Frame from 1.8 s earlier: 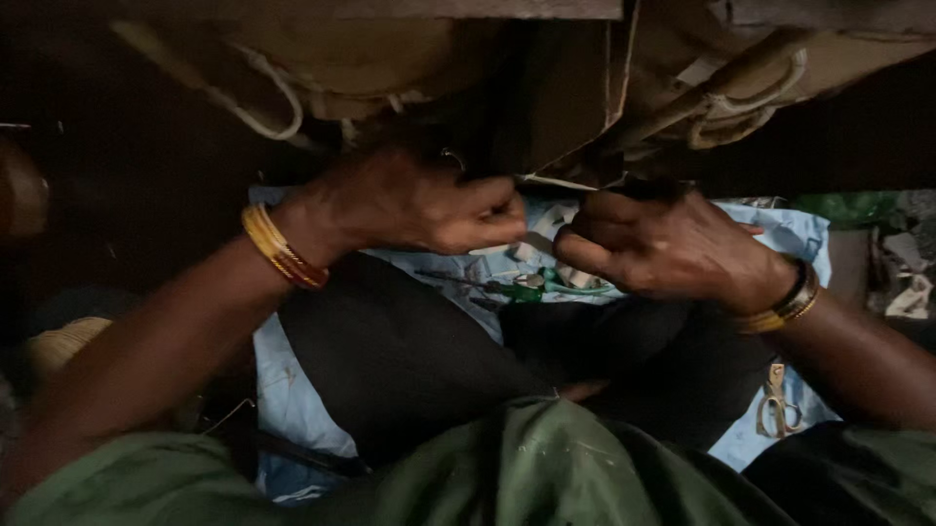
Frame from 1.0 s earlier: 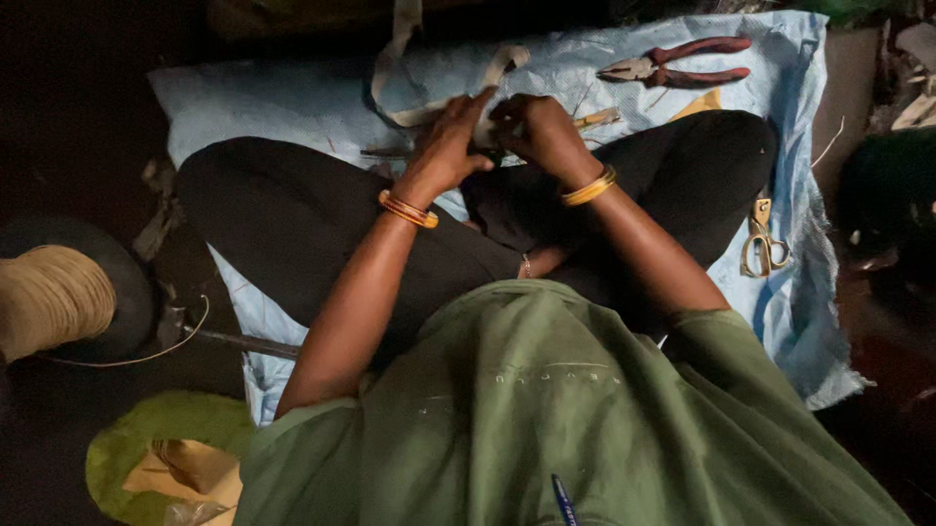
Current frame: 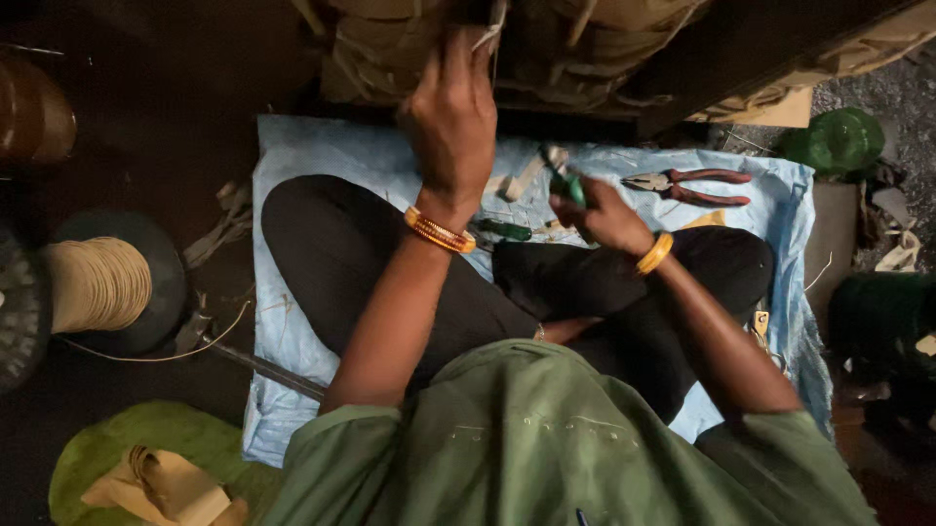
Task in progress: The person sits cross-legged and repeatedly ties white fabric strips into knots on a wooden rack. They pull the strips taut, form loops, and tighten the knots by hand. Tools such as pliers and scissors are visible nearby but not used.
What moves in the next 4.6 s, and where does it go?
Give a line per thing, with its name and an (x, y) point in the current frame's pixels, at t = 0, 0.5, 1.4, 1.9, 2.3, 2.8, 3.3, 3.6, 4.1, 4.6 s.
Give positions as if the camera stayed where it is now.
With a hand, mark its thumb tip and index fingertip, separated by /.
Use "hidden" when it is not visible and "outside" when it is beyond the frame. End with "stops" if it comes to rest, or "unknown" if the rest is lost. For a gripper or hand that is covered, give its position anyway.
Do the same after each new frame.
white fabric strip: (493, 32) (470, 125) (470, 180) (601, 153) (567, 65) (569, 87) (575, 60) (578, 63) (566, 105) (565, 103)
green-handled cutting pliers: (567, 178) (525, 95) (573, 166) (579, 226) stops
left hand: (486, 51)/(476, 33) (485, 55)/(497, 79) (465, 155)/(475, 156) (485, 146)/(471, 148) (548, 47)/(550, 4) (541, 151)/(547, 136) (548, 81)/(536, 36) (537, 94)/(526, 57) (555, 99)/(567, 85) (562, 92)/(560, 101)
right hand: (555, 204)/(560, 204) (512, 120)/(515, 89) (529, 202)/(547, 167) (628, 117)/(621, 108) (593, 49)/(604, 32) (587, 100)/(591, 87) (581, 67)/(591, 38) (572, 84)/(590, 47) (574, 119)/(575, 98) (591, 104)/(580, 101)

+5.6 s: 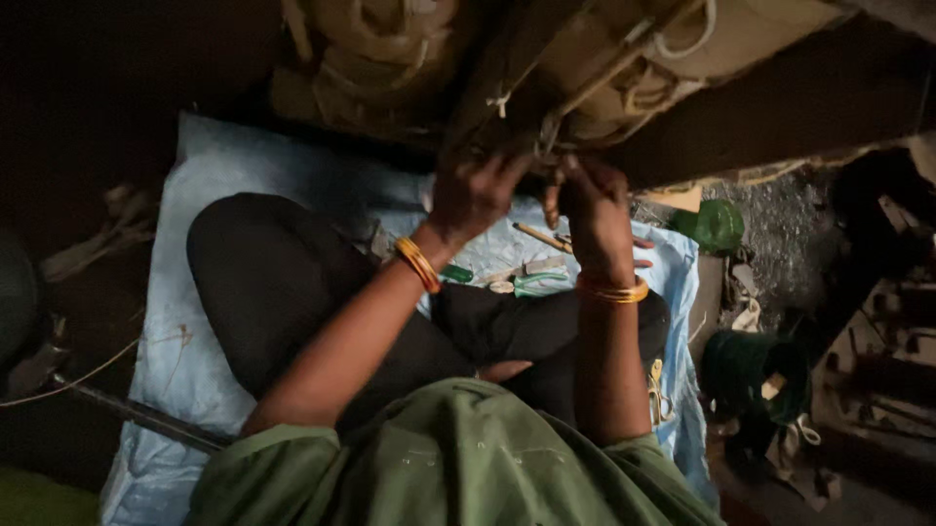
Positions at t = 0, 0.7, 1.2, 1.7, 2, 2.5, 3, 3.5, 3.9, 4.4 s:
white fabric strip: (544, 146) (527, 143) (538, 172) (547, 136) (549, 138) (569, 159) (554, 153) (538, 146) (541, 154) (543, 178)
green-handled cutting pliers: (532, 282) (532, 282) (532, 282) (532, 282) (532, 282) (532, 282) (526, 280) (544, 261) (564, 192) (569, 176)
left hand: (499, 170)/(528, 141) (520, 178)/(518, 163) (513, 169)/(512, 145) (514, 169)/(530, 129) (511, 171)/(527, 151) (517, 169)/(529, 148) (512, 152)/(507, 164) (536, 150)/(534, 138) (540, 151)/(537, 149) (542, 162)/(542, 176)
right hand: (570, 165)/(558, 177) (566, 183)/(554, 156) (560, 168)/(550, 149) (557, 192)/(538, 174) (564, 183)/(559, 167) (594, 155)/(602, 120) (530, 291)/(526, 267) (532, 261)/(524, 240) (566, 215)/(567, 212) (548, 191)/(550, 179)

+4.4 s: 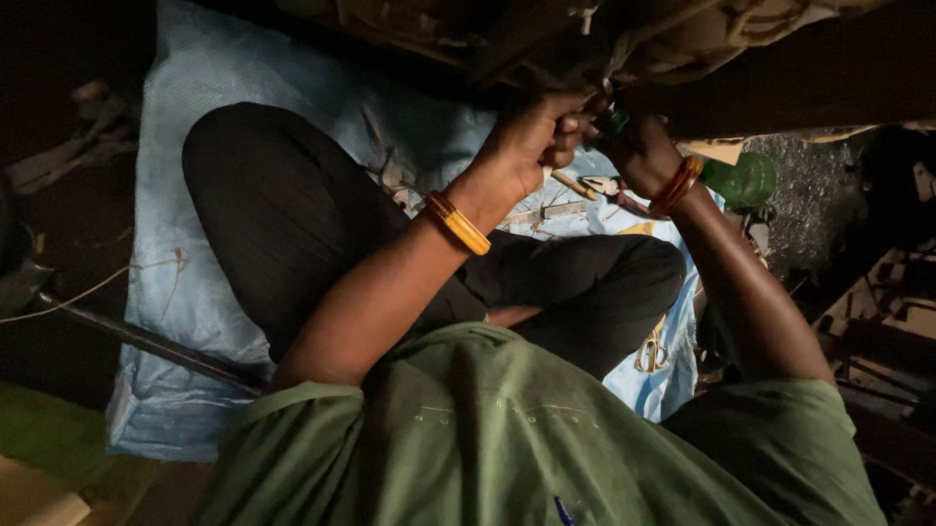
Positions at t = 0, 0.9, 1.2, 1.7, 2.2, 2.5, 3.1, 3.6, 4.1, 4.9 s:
white fabric strip: (585, 114) (588, 90) (522, 137) (478, 149) (496, 100) (507, 68) (495, 70) (495, 72) (500, 66) (489, 100)
green-handled cutting pliers: (616, 114) (611, 112) (571, 124) (552, 211) stops
left hand: (587, 94)/(584, 111) (596, 80)/(600, 101) (532, 90)/(537, 104) (462, 116)/(460, 111) (555, 89)/(549, 87) (531, 102)/(525, 97) (488, 17)/(492, 2) (487, 29)/(488, 7) (497, 63)/(505, 38) (497, 71)/(506, 74)
right hand: (587, 129)/(589, 115) (586, 122)/(593, 111) (554, 141)/(560, 111) (490, 130)/(480, 125) (533, 4)/(514, 9) (519, 43)/(507, 55) (458, 21)/outside (480, 39)/(471, 29) (502, 60)/(499, 44) (489, 107)/(517, 94)

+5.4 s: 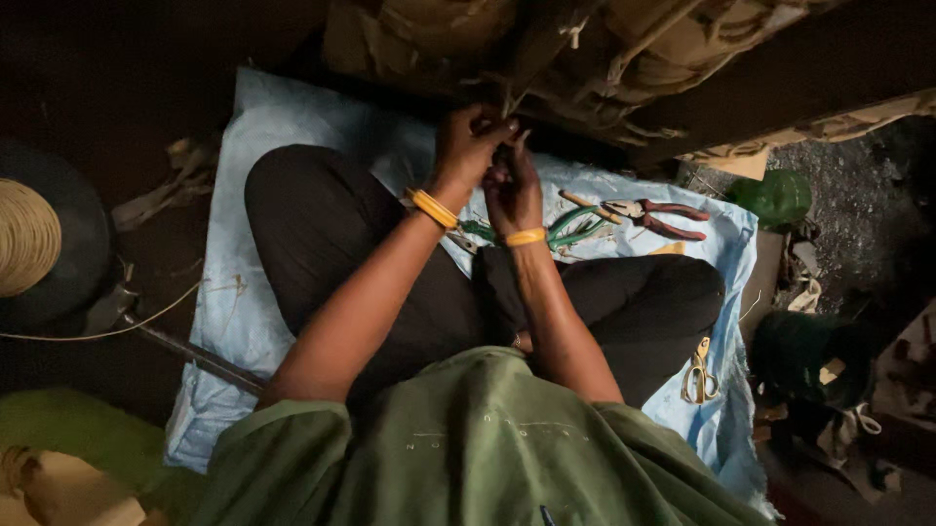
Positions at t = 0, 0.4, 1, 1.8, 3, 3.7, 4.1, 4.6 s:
white fabric strip: (510, 117) (505, 118) (502, 106) (517, 113) (506, 154) (492, 159) (489, 165) (485, 175)
left hand: (525, 115)/(517, 117) (512, 113)/(501, 109) (492, 90)/(475, 95) (497, 126)/(500, 124) (499, 133)/(516, 96) (507, 111)/(513, 123) (508, 103)/(515, 92) (499, 101)/(502, 92)
right hand: (513, 114)/(503, 108) (518, 97)/(504, 94) (564, 94)/(555, 97) (543, 159)/(530, 131) (527, 150)/(513, 139) (503, 185)/(496, 176) (520, 173)/(527, 164) (555, 217)/(526, 182)

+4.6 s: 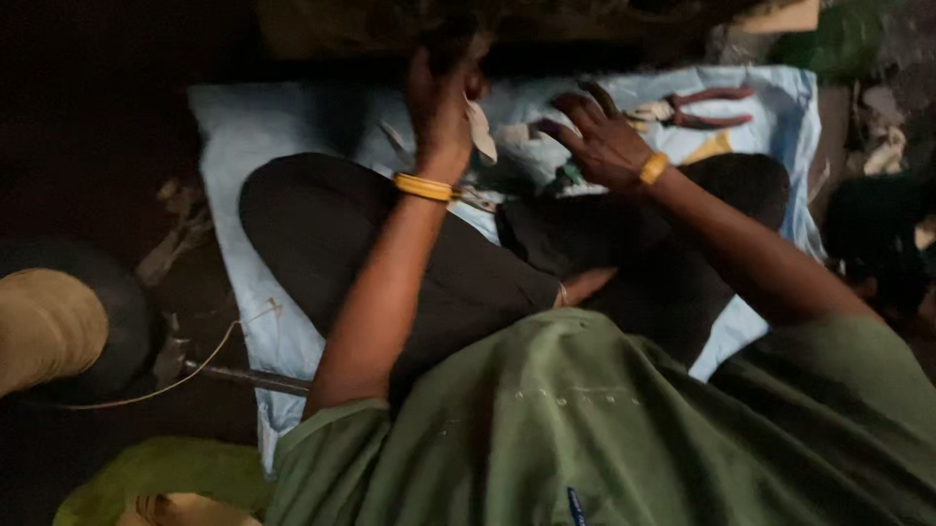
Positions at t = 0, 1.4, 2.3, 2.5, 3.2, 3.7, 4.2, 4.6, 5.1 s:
white fabric strip: (480, 129) (482, 126) hidden hidden (481, 56) (484, 59) (482, 65) (480, 63) (481, 84)
green-handled cutting pliers: (567, 177) (523, 90) (607, 139) stops
left hand: (472, 38)/(473, 24) (491, 72)/(489, 94) (537, 64)/(540, 55) (547, 21)/(542, 14) (464, 32)/(459, 27) (483, 38)/(474, 27) (482, 47)/(481, 20) (469, 33)/(465, 35) (486, 48)/(500, 61)
right hand: (570, 147)/(529, 117) (504, 108)/(507, 86) (468, 32)/(458, 37) (472, 8)/(451, 11) outside (424, 16)/outside (473, 23)/(468, 14) (474, 62)/(472, 54) (461, 89)/(467, 65)

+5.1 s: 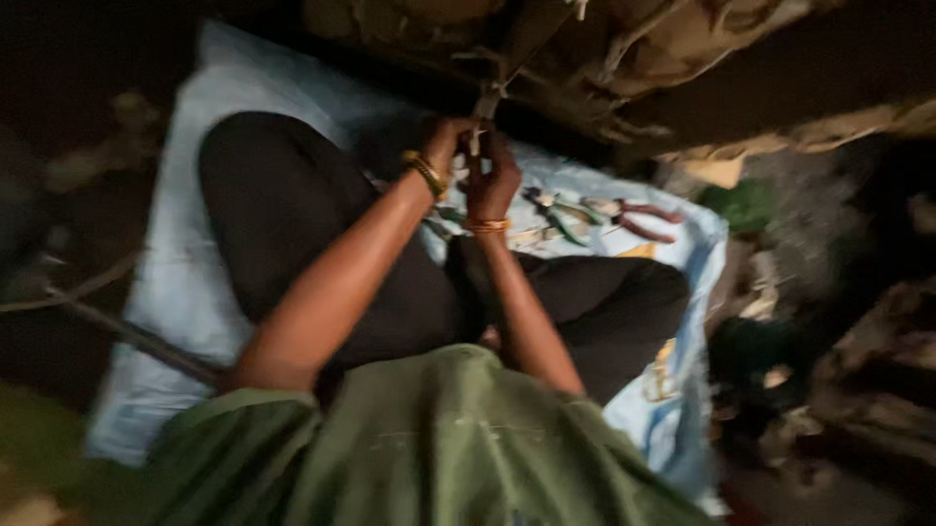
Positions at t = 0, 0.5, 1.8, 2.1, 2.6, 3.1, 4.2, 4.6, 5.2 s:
white fabric strip: (480, 124) (485, 105) (487, 113) (484, 101) (490, 112) (511, 104) (505, 101) (489, 112) (479, 123)
left hand: (492, 99)/(500, 114) (500, 107)/(488, 110) (489, 114)/(485, 122) (457, 109)/(447, 94) (473, 105)/(470, 104) (511, 135)/(519, 119) (480, 117)/(494, 86) (464, 119)/(466, 104) (464, 91)/(459, 63)
right hand: (464, 119)/(476, 102) (463, 112)/(468, 82) (479, 110)/(471, 113) (501, 127)/(501, 113) (514, 132)/(486, 115) (505, 129)/(494, 98) (486, 122)/(480, 101) (523, 127)/(504, 107) (459, 155)/(468, 145)

